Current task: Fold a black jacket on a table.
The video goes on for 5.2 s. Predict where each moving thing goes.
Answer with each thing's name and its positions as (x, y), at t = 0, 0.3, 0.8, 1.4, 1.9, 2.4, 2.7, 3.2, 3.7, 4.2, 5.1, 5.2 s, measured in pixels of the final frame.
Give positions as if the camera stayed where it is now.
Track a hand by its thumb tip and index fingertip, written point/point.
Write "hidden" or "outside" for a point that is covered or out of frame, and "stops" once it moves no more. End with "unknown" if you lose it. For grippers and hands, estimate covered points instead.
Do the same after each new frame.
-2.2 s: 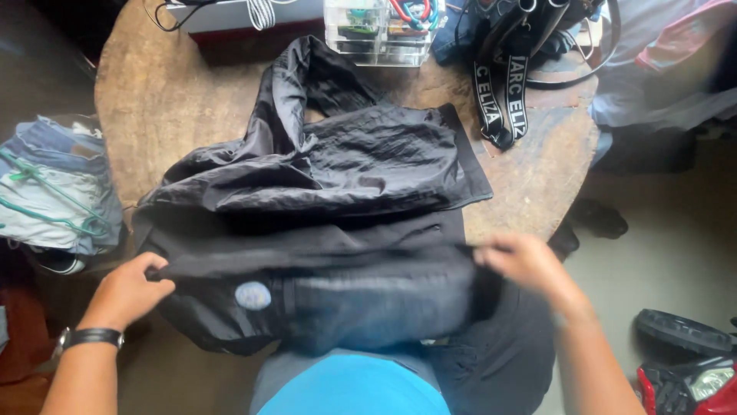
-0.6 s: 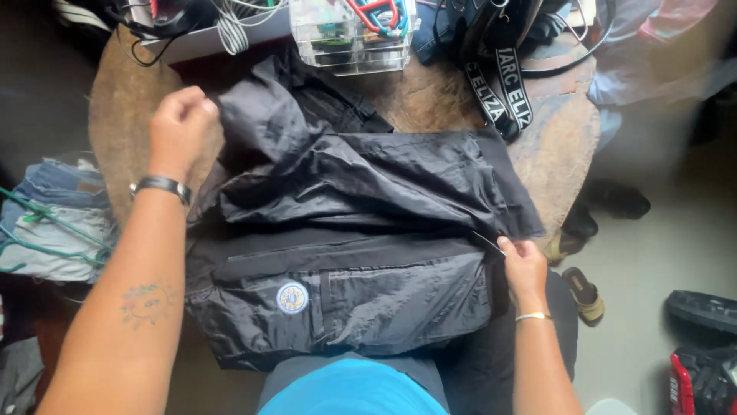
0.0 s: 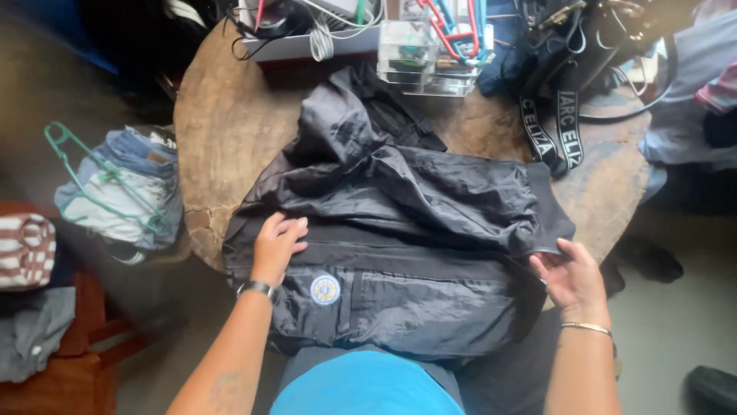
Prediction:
black jacket: (386, 236) (387, 232) (386, 238) (379, 242) (385, 245) (377, 236) (394, 236) (375, 227) (374, 234) (375, 234) (367, 230) (368, 233)
left hand: (300, 221)/(287, 211) (288, 179)/(295, 179) (278, 191)/(283, 183) (258, 209)/(260, 204) (279, 254)/(269, 256) (244, 224)/(226, 213) (299, 143)/(282, 135) (286, 92)/(276, 83) (212, 257)/(198, 252) (249, 323)/(253, 319) (239, 311)/(253, 306) (237, 299)/(253, 298)
right hand: (566, 241)/(557, 240) (569, 242)/(554, 238) (537, 261)/(525, 256) (524, 262)/(519, 258) (526, 258)/(520, 255) (540, 244)/(546, 236) (515, 177)/(526, 145) (509, 162)/(514, 157) (520, 260)/(542, 257) (494, 326)/(504, 324) (505, 304)/(508, 295) (502, 299)/(504, 291)

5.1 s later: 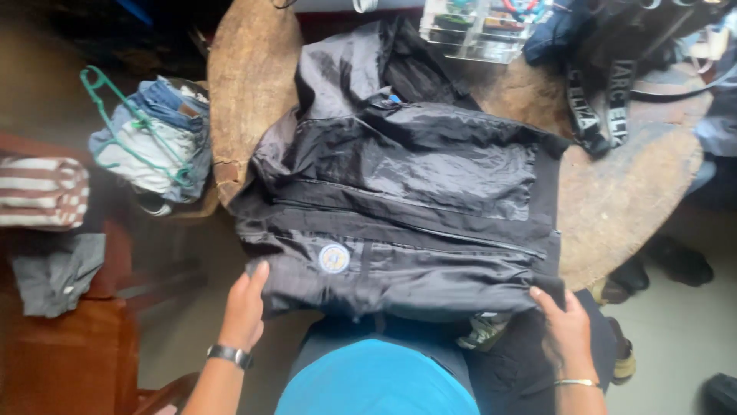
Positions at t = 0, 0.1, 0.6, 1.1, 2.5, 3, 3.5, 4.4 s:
black jacket: (397, 202) (399, 205) (395, 217) (397, 213) (393, 202) (392, 218) (398, 201) (407, 208)
left hand: (262, 271)/(275, 269) (263, 259)/(277, 260) (275, 262)/(295, 260) (266, 192)/(257, 205) (332, 315)/(323, 287) (339, 275)/(353, 251) (359, 228)/(350, 188) (299, 231)/(292, 227)
right hand: (534, 291)/(537, 282) (532, 286)/(534, 278) (329, 349)/(332, 339) (334, 340)/(319, 337) (356, 228)/(340, 236) (376, 365)/(359, 323) (535, 273)/(522, 267) (556, 305)/(564, 304)

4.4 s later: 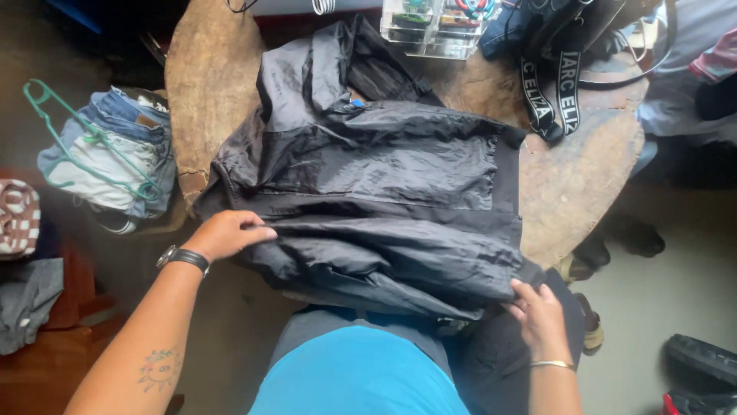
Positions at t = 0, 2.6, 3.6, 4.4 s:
black jacket: (374, 202) (339, 169) (339, 181) (341, 182)
left hand: (268, 233)/(262, 230) outside (249, 143)/(244, 134) (221, 133)/(218, 135)
right hand: (522, 281)/(530, 279) (302, 59)/(309, 33) outside outside

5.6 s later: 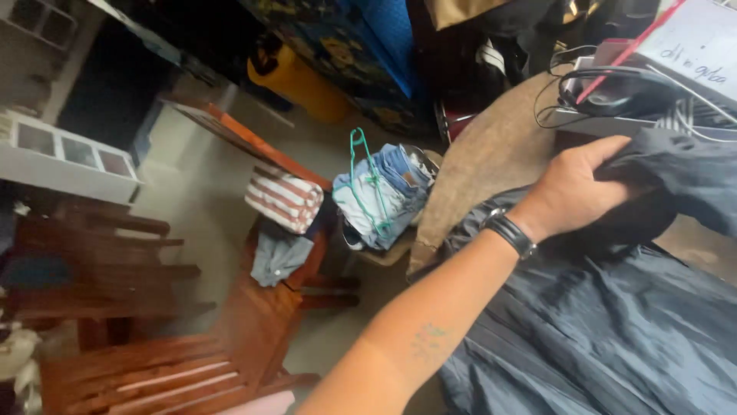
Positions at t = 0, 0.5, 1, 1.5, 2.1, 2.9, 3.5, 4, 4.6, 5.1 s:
black jacket: (599, 305) (614, 316) (641, 352) (642, 375) outside outside outside outside outside outside
left hand: (633, 184)/(634, 148) (610, 184)/(610, 151) (574, 167)/(588, 135) (556, 108)/(570, 84) (356, 385)/(379, 352) outside outside outside (535, 398)/(535, 357) (512, 342)/(491, 323)

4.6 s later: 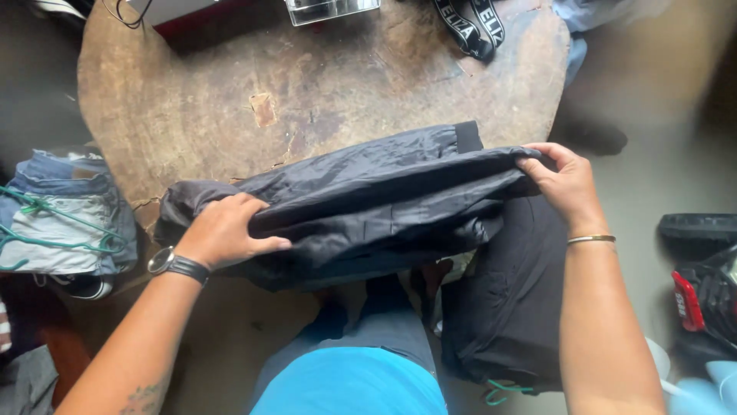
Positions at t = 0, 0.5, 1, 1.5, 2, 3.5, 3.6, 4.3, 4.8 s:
black jacket: (346, 213) (354, 215) (363, 203) (343, 214) (331, 216) (343, 230) stops
left hand: (278, 233)/(263, 211) (255, 219)/(240, 223) (350, 267)/(342, 203) (315, 197)/(304, 170) (295, 250)/(296, 239) (258, 255)/(248, 227) (265, 251)/(257, 223) (276, 277)/(272, 269) (310, 265)/(302, 232)
right hand: (520, 159)/(521, 150) (507, 158)/(511, 157) (442, 254)/(432, 230) (434, 204)/(423, 165) (471, 193)/(458, 177) (480, 228)/(469, 216) (469, 236)/(464, 228) (520, 190)/(503, 181) (492, 212)/(501, 208)

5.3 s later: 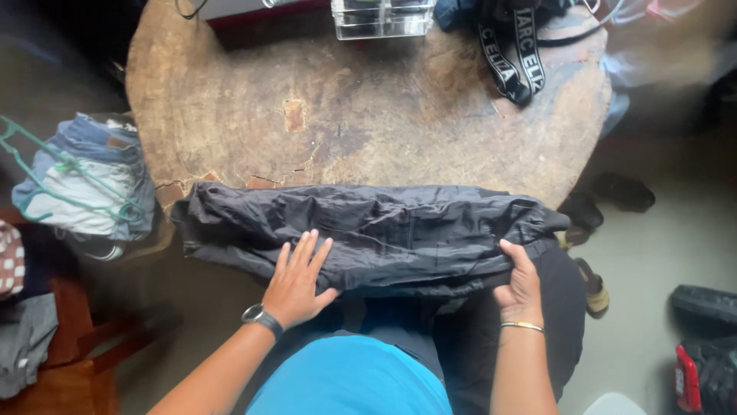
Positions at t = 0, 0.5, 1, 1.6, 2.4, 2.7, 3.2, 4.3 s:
black jacket: (368, 236) (448, 195) (370, 194) (379, 194) (386, 188) (381, 185) (351, 193) (285, 174)
left hand: (335, 291)/(328, 239) (430, 227)/(425, 192) (383, 188)/(394, 189) (434, 193)/(425, 188) (445, 201)/(443, 165) (485, 180)/(434, 162) (363, 174)/(364, 175) (307, 178)/(298, 135)
right hand: (506, 243)/(500, 237) (553, 191)/(572, 177) (408, 233)/(406, 211) (480, 209)/(495, 182) (483, 207)/(494, 196) (464, 206)/(486, 187) (316, 314)/(304, 282) (310, 169)/(314, 134)

